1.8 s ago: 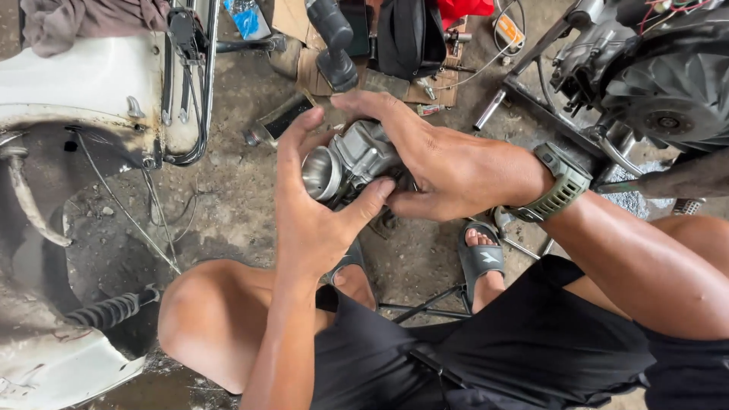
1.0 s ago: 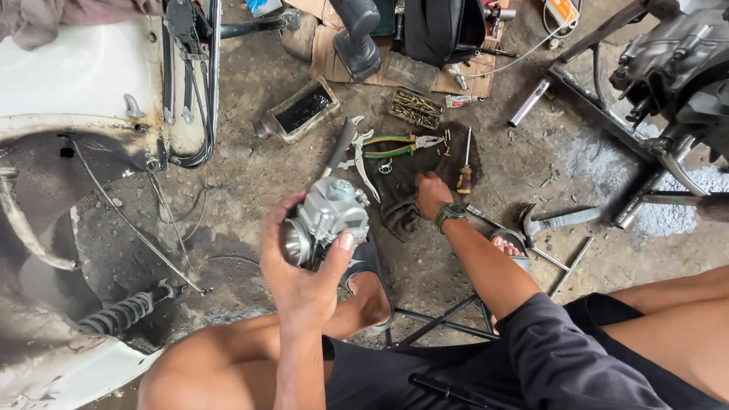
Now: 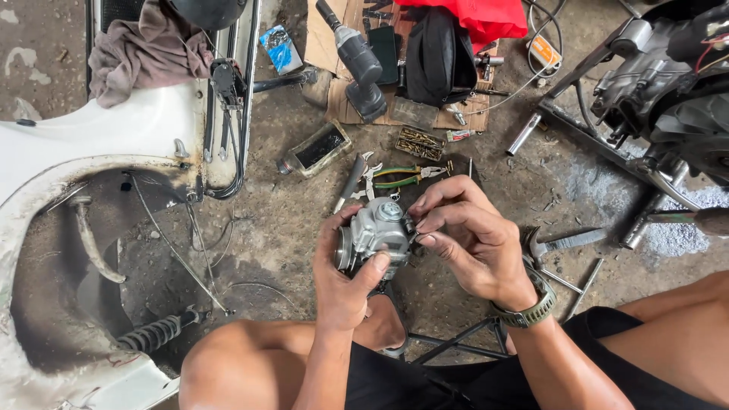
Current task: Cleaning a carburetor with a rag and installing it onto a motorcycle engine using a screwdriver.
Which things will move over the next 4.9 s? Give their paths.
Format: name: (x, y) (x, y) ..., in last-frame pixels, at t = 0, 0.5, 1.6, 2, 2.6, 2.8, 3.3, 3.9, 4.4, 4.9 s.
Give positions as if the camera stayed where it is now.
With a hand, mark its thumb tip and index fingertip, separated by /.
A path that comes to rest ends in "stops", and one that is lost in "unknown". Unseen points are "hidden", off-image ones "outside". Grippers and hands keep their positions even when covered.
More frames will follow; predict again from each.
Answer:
silver carburetor: (375, 237) (379, 241) (367, 232) (394, 244) (398, 250) (400, 249) (395, 238) (394, 234) (423, 255) (440, 293)
yellow and brown handled screwdriver: (470, 169) (470, 169) (470, 169) (470, 169) (470, 169) (470, 169) (470, 169) (476, 177) (484, 197) (498, 271)
left hand: (390, 258)/(357, 215) (389, 258)/(363, 215) (395, 255)/(346, 212) (412, 264)/(374, 216) (417, 267)/(388, 219) (416, 266)/(389, 219) (412, 253)/(388, 215) (412, 252)/(384, 212) (437, 284)/(413, 211) (446, 330)/(438, 264)
right hand: (420, 240)/(419, 231) (422, 246)/(420, 244) (410, 215)/(415, 212) (459, 175)/(467, 165) (412, 232)/(416, 225) (411, 232)/(415, 226) (501, 148)/(489, 139) (468, 194)/(481, 188) (456, 199)/(458, 191) (472, 254)/(468, 247)

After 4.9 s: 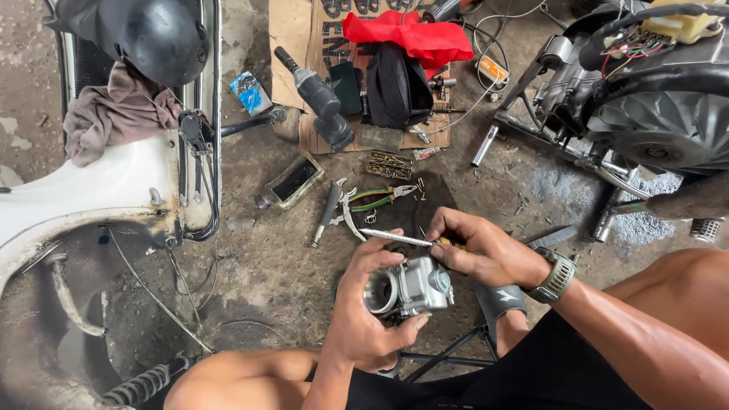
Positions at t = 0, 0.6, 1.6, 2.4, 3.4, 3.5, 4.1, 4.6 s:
silver carburetor: (408, 288) (399, 287) (423, 291) (382, 276) (392, 294) (397, 299) (395, 285) (396, 289)
yellow and brown handled screwdriver: (419, 241) (468, 221) hidden (426, 200) (398, 259) (401, 262) (452, 249) (454, 249)
left hand: (418, 322)/(403, 261) (416, 317)/(397, 257) (417, 310)/(415, 277) (398, 304)/(377, 252) (396, 328)/(387, 264) (403, 334)/(397, 272) (411, 311)/(390, 257) (412, 314)/(392, 256)
right hand: (440, 253)/(435, 248) (470, 237)/(465, 216) (444, 267)/(444, 260) (467, 221)/(472, 210) (429, 280)/(424, 259) (429, 278)/(423, 265) (523, 251)/(499, 230) (516, 254)/(490, 237)

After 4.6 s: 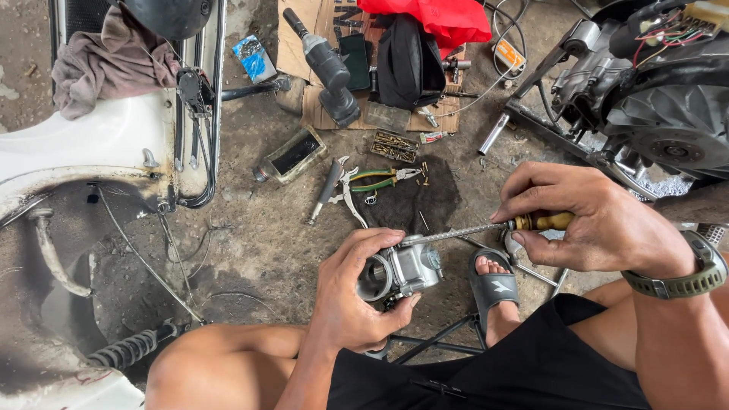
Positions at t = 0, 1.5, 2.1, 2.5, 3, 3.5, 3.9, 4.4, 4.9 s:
silver carburetor: (399, 272) (428, 260) (426, 259) (409, 244) stops
yellow and brown handled screwdriver: (492, 227) (510, 165) (501, 174) (554, 161) (511, 178) (514, 181) (514, 183) stops
left hand: (413, 299)/(396, 238) (440, 294)/(417, 220) (438, 293)/(416, 222) (418, 270)/(399, 207) (416, 266)/(397, 207) (413, 264)/(396, 206) stops
right hand: (526, 244)/(501, 225) (487, 201)/(466, 180) (475, 203)/(459, 197) (525, 196)/(513, 192) (482, 210)/(475, 215) (485, 212)/(474, 219) (487, 213)/(473, 220) (481, 223)/(457, 205) (465, 237)/(458, 214)

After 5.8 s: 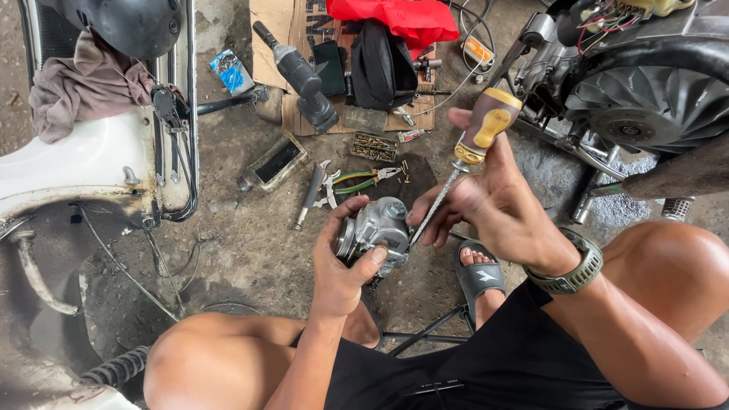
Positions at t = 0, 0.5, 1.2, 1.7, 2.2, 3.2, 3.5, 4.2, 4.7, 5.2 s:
silver carburetor: (375, 235) (375, 236) (350, 256) (341, 259) (340, 259) (356, 262) (355, 261) (354, 268) (362, 276) (374, 298)
yellow and brown handled screwdriver: (461, 166) (465, 189) (445, 234) (438, 240) (436, 246) (444, 216) (443, 216) (444, 214) (446, 238) (456, 265)
left hand: (383, 254)/(364, 201) (381, 258)/(364, 205) (358, 274)/(345, 219) (349, 274)/(337, 220) (347, 276)/(336, 222) (368, 293)/(347, 221) (367, 293)/(350, 223) (365, 298)/(358, 239) (371, 307)/(367, 246) (381, 323)/(376, 263)
right hand: (455, 183)/(451, 116) (478, 194)/(495, 128) (467, 223)/(462, 214) (459, 237)/(453, 224) (464, 256)/(447, 238) (473, 234)/(458, 209) (472, 233)/(458, 207) (472, 225)/(457, 202) (473, 245)/(457, 223) (477, 275)/(464, 266)

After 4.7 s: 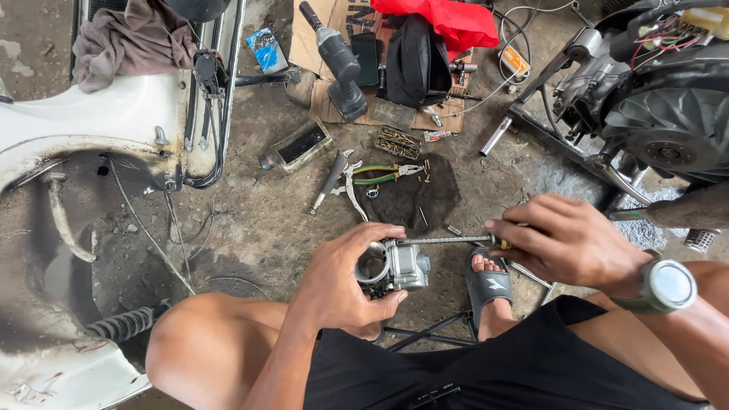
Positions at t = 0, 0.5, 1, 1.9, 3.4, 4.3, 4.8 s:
silver carburetor: (392, 265) (399, 289) (401, 289) (405, 292) (453, 215) (446, 109) (445, 118)
yellow and brown handled screwdriver: (478, 239) (484, 268) (483, 270) (489, 272) (527, 168) (547, 133) (513, 146)
left hand: (396, 297)/(401, 235) (402, 316)/(406, 255) (404, 317)/(404, 251) (407, 320)/(409, 257) (461, 260)/(501, 155) (450, 68)/(431, 61) (430, 72)/(421, 77)
right hand: (505, 249)/(493, 224) (506, 280)/(491, 270) (503, 278)/(498, 257) (506, 279)/(498, 261) (480, 220)/(503, 198) (536, 167)/(534, 135) (526, 184)/(520, 154)

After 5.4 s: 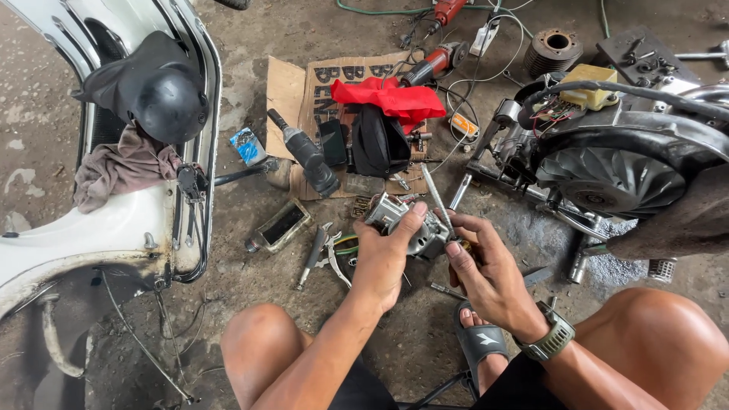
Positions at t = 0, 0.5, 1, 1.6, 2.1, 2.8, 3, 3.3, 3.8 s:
silver carburetor: (408, 227) (387, 210) (356, 198) (361, 199) (359, 196) (340, 231) (327, 271) (328, 300) (345, 295)
yellow and brown handled screwdriver: (447, 222) (441, 231) (427, 245) (424, 246) (427, 249) (396, 286) (378, 318) (381, 347) (397, 344)
left hand: (425, 205)/(367, 219) (371, 186)/(367, 191) (335, 178)/(321, 164) (344, 179)/(327, 163) (339, 182)/(325, 165) (321, 210)/(312, 198) (305, 254)/(300, 246) (306, 283)/(299, 274) (328, 276)/(315, 271)
right hand: (454, 243)/(448, 218) (448, 255)/(440, 228) (444, 264)/(432, 241) (443, 265)/(431, 243) (438, 262)/(439, 249) (422, 308)/(402, 286) (411, 341)/(384, 316) (408, 362)/(385, 344) (418, 357)/(397, 341)

